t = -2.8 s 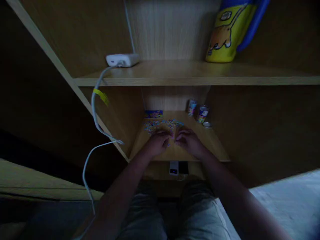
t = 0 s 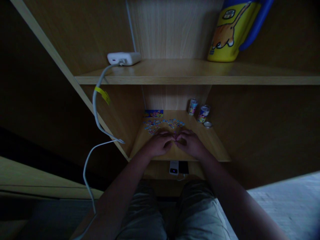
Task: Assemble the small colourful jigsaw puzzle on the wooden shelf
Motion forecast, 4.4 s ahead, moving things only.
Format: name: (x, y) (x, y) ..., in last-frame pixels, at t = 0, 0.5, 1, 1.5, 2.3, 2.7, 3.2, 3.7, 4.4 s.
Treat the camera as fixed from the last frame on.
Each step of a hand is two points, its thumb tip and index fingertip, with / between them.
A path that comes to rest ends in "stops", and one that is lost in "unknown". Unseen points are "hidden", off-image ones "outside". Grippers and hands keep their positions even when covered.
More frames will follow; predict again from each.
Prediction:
right hand: (176, 142)/(177, 142) (176, 143)/(177, 142) (176, 143)/(177, 142) (175, 143)/(177, 142) (176, 143)/(177, 142) (177, 143)/(177, 142) (188, 135)/(184, 134) (194, 133)/(191, 135) (188, 133)/(190, 134)

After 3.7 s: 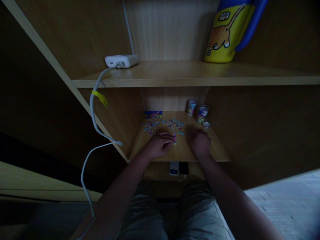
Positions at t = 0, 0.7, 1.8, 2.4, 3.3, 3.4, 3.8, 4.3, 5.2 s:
left hand: (172, 144)/(178, 144) (168, 141)/(177, 141) (169, 144)/(179, 144) (170, 144)/(179, 143) (168, 141)/(176, 141) stops
right hand: (193, 134)/(190, 135) (187, 133)/(189, 135) (178, 141)/(177, 141) (184, 133)/(181, 135) (183, 135)/(181, 136) (183, 134)/(181, 136) (183, 134)/(181, 137) (182, 137)/(180, 138) (177, 141)/(176, 141)

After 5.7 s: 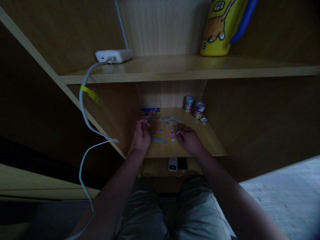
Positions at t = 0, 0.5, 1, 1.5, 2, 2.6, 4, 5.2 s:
small pink puzzle piece: (162, 132) (162, 132) (163, 131) (167, 137) (167, 136) (167, 137) hidden hidden
left hand: (145, 124)/(148, 123) (151, 131)/(156, 130) (157, 133)/(160, 136) (164, 138)/(170, 139) (166, 137)/(168, 138) (161, 133)/(168, 135) (166, 135)/(166, 136) (172, 143)/(177, 140)

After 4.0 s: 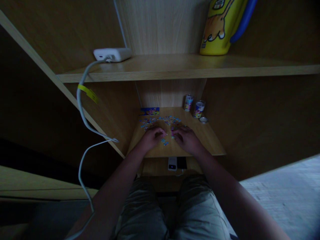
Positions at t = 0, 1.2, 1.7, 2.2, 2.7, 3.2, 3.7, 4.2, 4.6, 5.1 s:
left hand: (166, 135)/(166, 136) (172, 143)/(176, 139) (172, 143)/(177, 140) (169, 138)/(174, 138) (150, 131)/(153, 126) (144, 127)/(146, 124) (163, 134)/(167, 134) (161, 132)/(165, 131) (167, 134)/(170, 133) (169, 131)/(166, 131)
right hand: (175, 136)/(173, 135) (176, 131)/(176, 134) (176, 132)/(177, 135) (185, 127)/(182, 127) (189, 129)/(185, 126) (189, 130)/(184, 127) (186, 131)/(183, 129) (179, 132)/(177, 133) (176, 133)/(174, 133) (177, 130)/(176, 131)

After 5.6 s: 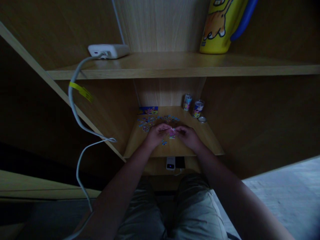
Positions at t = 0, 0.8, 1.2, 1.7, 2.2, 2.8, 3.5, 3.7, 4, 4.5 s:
blue joined puzzle pieces: (164, 143) (164, 143) (164, 143) (164, 143) (164, 143) (164, 143) (164, 143) (163, 141) (161, 140) (162, 129)
left hand: (172, 130)/(171, 130) (170, 130)/(171, 131) (173, 136)/(175, 137) (174, 138)/(175, 138) (173, 137)/(174, 138) (173, 136)/(173, 138) (159, 139)/(162, 139) (166, 154)/(168, 147) (166, 156)/(166, 142) (161, 159)/(157, 142)
right hand: (173, 132)/(172, 133) (176, 128)/(176, 130) (176, 130)/(177, 130) (176, 132)/(175, 132) (175, 133)/(173, 135) (178, 131)/(174, 131) (186, 127)/(182, 125) (186, 128)/(181, 125) (183, 132)/(179, 126) (182, 130)/(179, 128)

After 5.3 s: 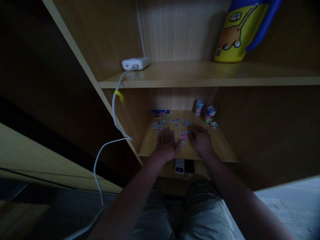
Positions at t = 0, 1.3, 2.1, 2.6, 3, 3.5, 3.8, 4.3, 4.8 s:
left hand: (181, 144)/(173, 132) (165, 138)/(169, 137) (156, 135)/(157, 129) (165, 133)/(161, 127) (163, 132)/(161, 128) (164, 133)/(162, 129) (170, 142)/(174, 143) (174, 142)/(176, 143) (174, 134)/(175, 134)
right hand: (192, 134)/(191, 132) (177, 146)/(171, 140) (178, 144)/(174, 137) (176, 147)/(170, 139) (175, 146)/(171, 138) (177, 142)/(176, 132) (182, 137)/(180, 132) (185, 135)/(183, 133) (185, 134)/(184, 132)

